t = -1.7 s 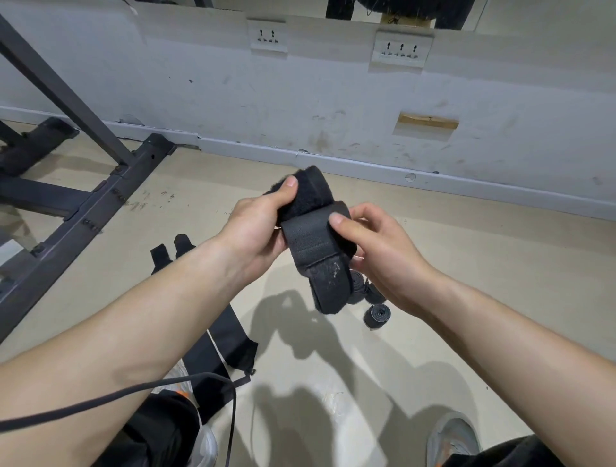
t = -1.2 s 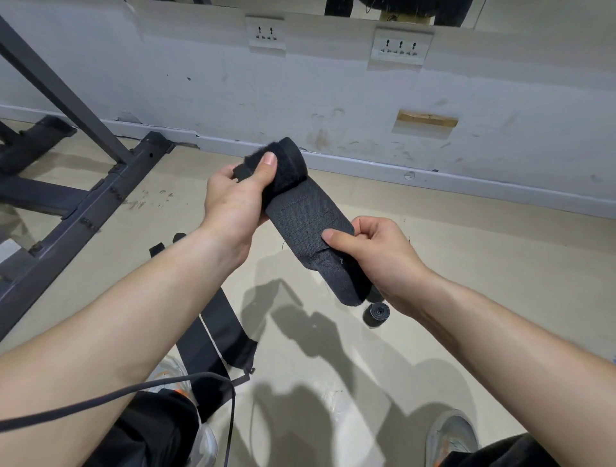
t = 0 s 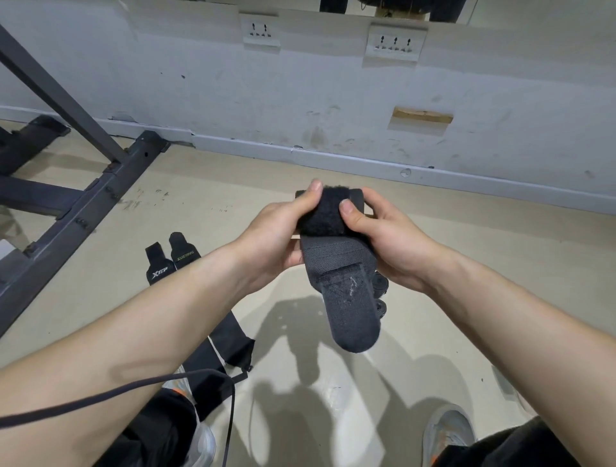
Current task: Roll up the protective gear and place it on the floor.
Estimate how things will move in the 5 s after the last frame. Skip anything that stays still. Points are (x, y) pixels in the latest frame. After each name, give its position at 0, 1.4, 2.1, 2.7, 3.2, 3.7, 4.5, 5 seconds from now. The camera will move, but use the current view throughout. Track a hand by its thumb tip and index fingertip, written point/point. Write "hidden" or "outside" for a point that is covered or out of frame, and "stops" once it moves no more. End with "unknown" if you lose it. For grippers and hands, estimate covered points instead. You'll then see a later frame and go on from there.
black wrist wrap with yellow logo: (337, 252) (288, 203) (290, 211) (339, 246) (343, 248) (339, 252) (305, 215) (299, 216)
left hand: (325, 191)/(340, 210) (271, 171)/(259, 173) (282, 191)/(265, 181) (331, 245)/(341, 223) (355, 256)/(344, 230) (344, 267)/(335, 209) (301, 196)/(301, 199) (308, 211)/(295, 196)
right hand: (338, 206)/(331, 203) (316, 244)/(334, 235) (319, 234)/(314, 235) (339, 197)/(349, 202) (344, 202)/(357, 211) (336, 220)/(350, 219) (328, 217)/(337, 224) (313, 247)/(329, 228)

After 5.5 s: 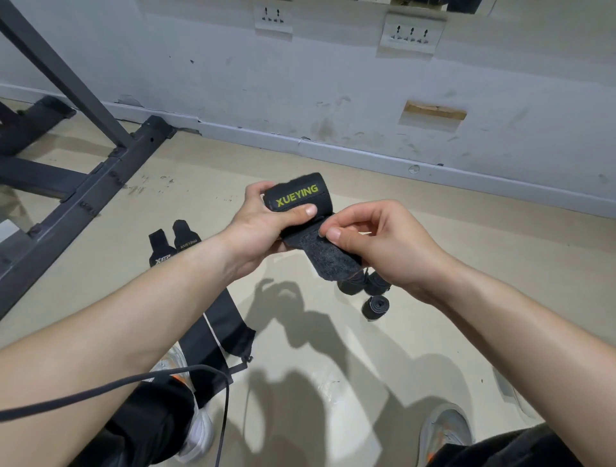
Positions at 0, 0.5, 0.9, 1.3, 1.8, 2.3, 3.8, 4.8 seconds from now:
black wrist wrap with yellow logo: (306, 212) (304, 220) (307, 216) (338, 230) (342, 232) (369, 262) (348, 298) (350, 301)
left hand: (314, 210)/(294, 188) (289, 185)/(299, 193) (301, 203)/(306, 190) (336, 222)/(342, 208) (346, 213)/(349, 206) (367, 236)/(376, 231) (337, 293)/(335, 297) (233, 319)/(233, 311)
right hand: (324, 230)/(320, 238) (338, 244)/(320, 245) (333, 241)/(331, 233) (345, 212)/(354, 225) (350, 203)/(364, 198) (376, 235)/(357, 239) (347, 304)/(347, 310) (278, 318)/(275, 314)

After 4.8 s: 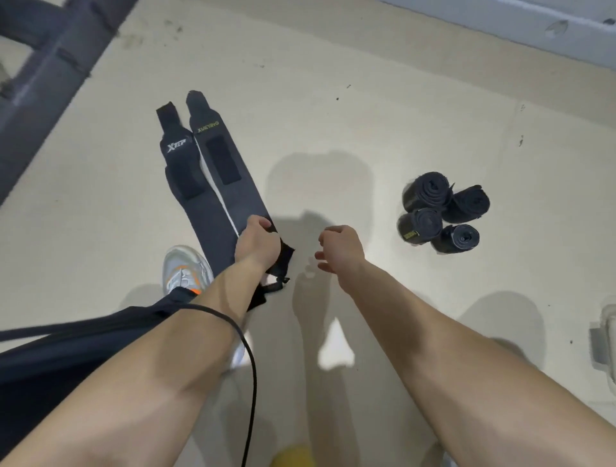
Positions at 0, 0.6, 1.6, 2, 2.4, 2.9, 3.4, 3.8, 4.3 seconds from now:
black wrist wrap with yellow logo and knotted loop: (234, 183) (235, 192) (343, 140) (561, 111) (556, 83) (490, 105) (459, 114) (464, 114) (490, 100)
left hand: (266, 236)/(265, 224) (259, 239)/(249, 244) outside unknown
right hand: (326, 242)/(320, 236) (282, 241)/(286, 246) unknown

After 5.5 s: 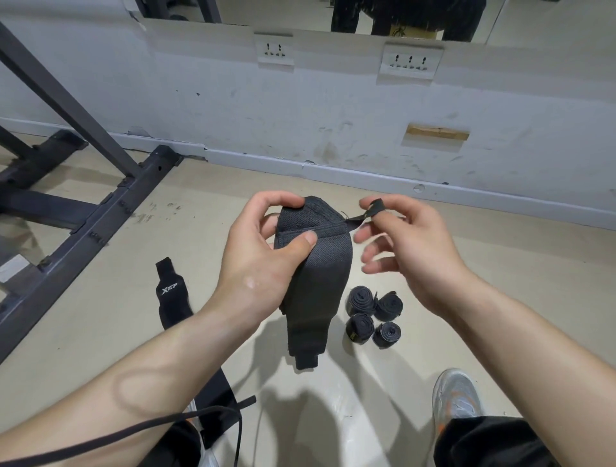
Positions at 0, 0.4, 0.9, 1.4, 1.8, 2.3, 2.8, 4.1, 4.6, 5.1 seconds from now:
black wrist wrap with yellow logo and knotted loop: (316, 270) (319, 275) (317, 272) (331, 289) (327, 280) (325, 293) (317, 299) (312, 297) (329, 297) (316, 292)
left hand: (312, 235)/(305, 204) (312, 233)/(300, 195) (318, 239)/(301, 199) (323, 244)/(304, 210) (332, 252)/(320, 232) (315, 257)/(323, 250) (342, 267)/(336, 251) (325, 261)/(320, 246) (313, 247)/(325, 239) (315, 254)/(320, 259)
right hand: (373, 218)/(360, 207) (344, 229)/(353, 206) (338, 238)/(333, 226) (331, 246)/(331, 237) (334, 244)/(333, 227) (343, 246)/(343, 243) (335, 256)/(336, 241) (336, 234)/(337, 244) (336, 252)/(339, 238) (331, 262)/(338, 247)

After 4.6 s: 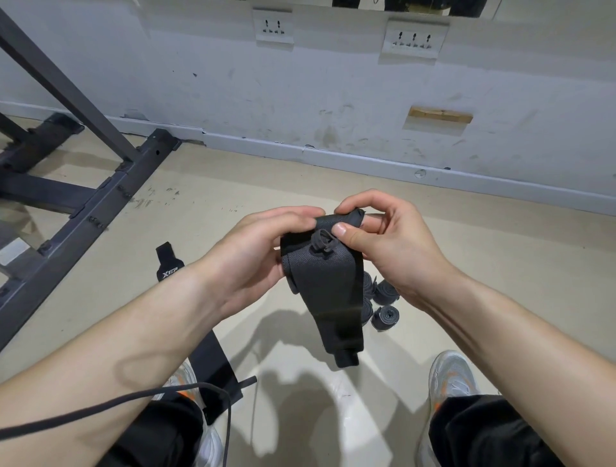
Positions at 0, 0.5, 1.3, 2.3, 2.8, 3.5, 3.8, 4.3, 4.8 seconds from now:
black wrist wrap with yellow logo and knotted loop: (327, 274) (314, 270) (327, 278) (332, 270) (324, 279) (333, 273) (325, 271) (337, 275) (319, 275)
left hand: (311, 225)/(324, 217) (314, 232)/(319, 238) (321, 238)/(319, 234) (324, 226)/(334, 223) (319, 214)/(330, 224) (333, 228)/(324, 228) (318, 221)/(315, 217) (330, 240)/(322, 225) (322, 225)/(319, 218)
right hand: (335, 230)/(338, 216) (330, 240)/(337, 225) (341, 221)/(327, 236) (350, 206)/(341, 212) (336, 223)/(329, 219) (338, 222)/(330, 230) (334, 214)/(322, 225) (338, 217)/(329, 235) (328, 230)/(323, 225)

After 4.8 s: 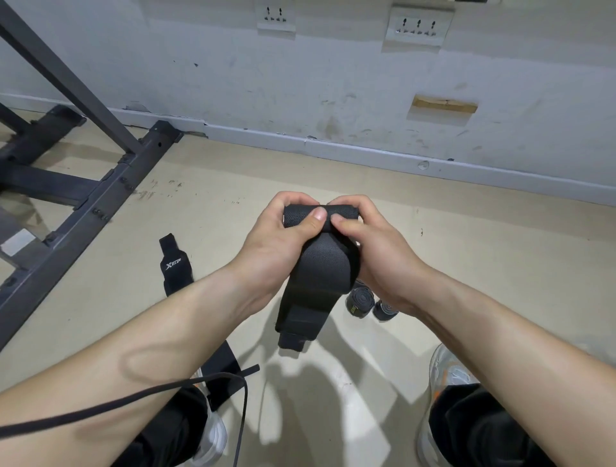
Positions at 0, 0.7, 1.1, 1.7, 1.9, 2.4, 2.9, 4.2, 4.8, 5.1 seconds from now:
black wrist wrap with yellow logo and knotted loop: (321, 262) (326, 261) (331, 264) (339, 254) (337, 258) (325, 265) (322, 262) (317, 265) (322, 263) (333, 264)
left hand: (324, 212)/(321, 205) (325, 193)/(336, 221) (332, 199)/(328, 223) (336, 221)/(344, 218) (335, 231)/(348, 224) (326, 222)/(337, 228) (320, 232)/(317, 215) (318, 219)/(324, 228) (319, 215)/(327, 238) (325, 224)/(317, 231)
right hand: (330, 217)/(325, 212) (340, 211)/(334, 218) (341, 212)/(336, 209) (349, 201)/(335, 218) (351, 204)/(346, 210) (339, 223)/(339, 210) (339, 217)/(331, 227) (330, 245)/(331, 216) (334, 220)/(334, 224) (341, 217)/(335, 218)

